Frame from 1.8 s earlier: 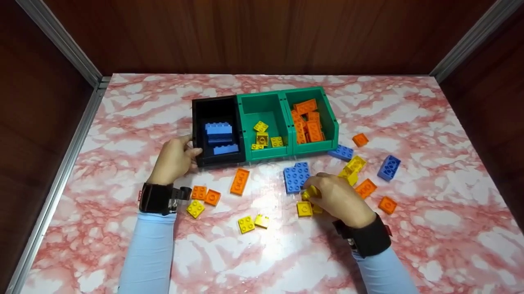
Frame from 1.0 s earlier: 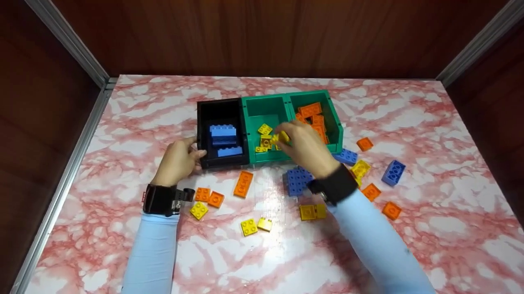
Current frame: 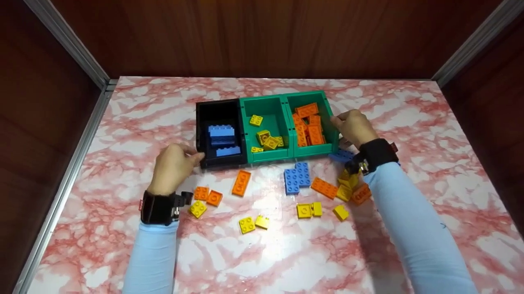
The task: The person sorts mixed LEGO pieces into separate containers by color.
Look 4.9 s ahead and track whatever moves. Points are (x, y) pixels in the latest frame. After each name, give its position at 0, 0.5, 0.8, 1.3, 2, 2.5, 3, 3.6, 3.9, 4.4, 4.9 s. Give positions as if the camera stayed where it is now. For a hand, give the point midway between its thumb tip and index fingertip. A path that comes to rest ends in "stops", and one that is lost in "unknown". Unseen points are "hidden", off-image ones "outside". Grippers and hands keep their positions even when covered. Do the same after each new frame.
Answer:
long orange brick: (241, 183) (244, 178) (248, 179) (287, 155) (317, 121) stops
long blue brick: (292, 181) (292, 181) (292, 181) (292, 181) (292, 181) (292, 181) (293, 180) (285, 170) (239, 124) (224, 112) (230, 120)
left hand: (208, 153) (249, 180) (251, 181) (289, 161) (318, 120) (301, 174) (296, 180) (288, 169) (244, 124) (228, 114) (245, 130)

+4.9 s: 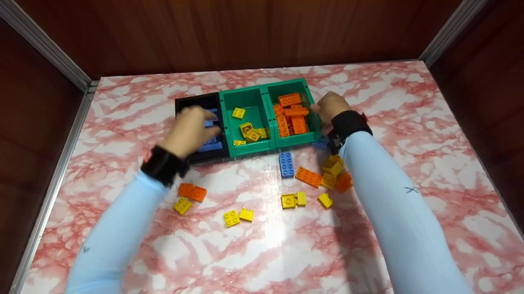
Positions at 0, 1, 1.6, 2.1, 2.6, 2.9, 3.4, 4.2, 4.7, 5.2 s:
small yellow brick: (246, 215) (251, 218) (250, 181) (250, 121) (254, 119) (254, 115) (253, 109) stops
yellow square brick: (231, 218) (231, 218) (231, 218) (231, 218) (231, 218) (231, 218) (231, 218) (237, 220) (241, 196) (253, 146)
left hand: (224, 124) (259, 220) (260, 182) (258, 122) (259, 112) (261, 119) (255, 174) (247, 219) (248, 195) (258, 133)

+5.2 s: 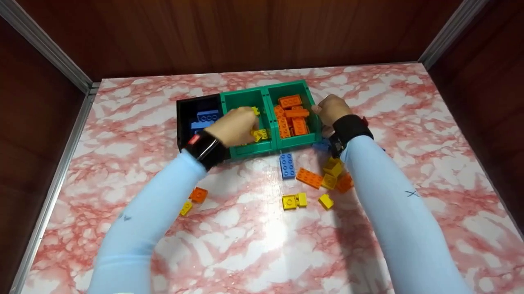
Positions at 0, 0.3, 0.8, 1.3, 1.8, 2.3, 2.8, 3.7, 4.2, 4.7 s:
yellow square brick: (254, 147) (260, 121) (253, 119) stops
long blue brick: (323, 145) (323, 145) (323, 145) (323, 145) (323, 145) (323, 145) (324, 143) (269, 117) (201, 118) (198, 127)
left hand: (259, 134) (267, 120) (257, 108) (186, 119) (186, 137) stops
right hand: (319, 106) (319, 106) (320, 106) (320, 106) (318, 106) (334, 117) (330, 142) (276, 119) (207, 117) (232, 112)

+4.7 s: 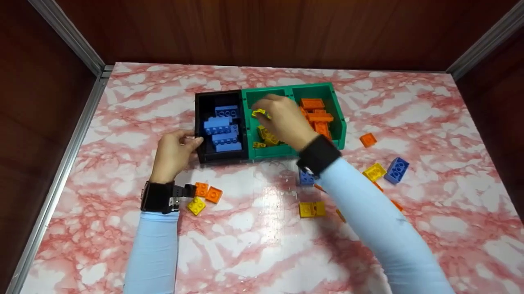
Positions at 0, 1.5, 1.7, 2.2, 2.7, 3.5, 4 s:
long blue brick: (305, 176) (289, 185) (267, 170) (218, 135) (216, 139) stops
right hand: (256, 111) (294, 185) (272, 172) (226, 138) (239, 128) (396, 143) (404, 174)

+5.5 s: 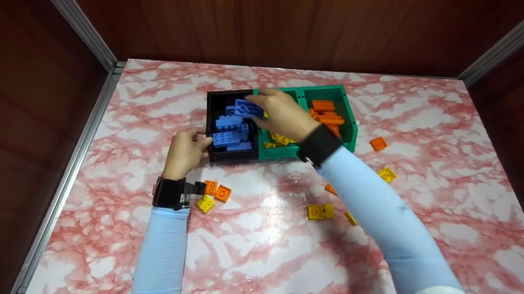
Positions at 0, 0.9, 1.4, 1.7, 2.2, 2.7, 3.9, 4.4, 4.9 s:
long blue brick: (249, 109) (233, 112) stops
long orange brick: (330, 189) (330, 189) (330, 189) (330, 189) (339, 191) (338, 190) (323, 106) stops
right hand: (253, 107) (244, 92) (306, 149) (331, 179) (343, 187) (342, 188) (333, 100) (389, 139) (397, 156)

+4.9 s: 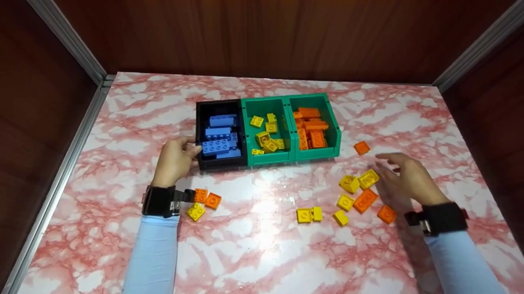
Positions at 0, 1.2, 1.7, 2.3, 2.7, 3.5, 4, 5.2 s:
orange square brick: (362, 148) (366, 120) (325, 108) (307, 119) stops
yellow square brick: (350, 184) (350, 184) (350, 184) (350, 184) (350, 184) (335, 176) (279, 138) (256, 126)
right hand: (379, 159) (368, 121) (328, 109) (350, 123) (351, 175) (339, 179) (282, 141) (334, 131)

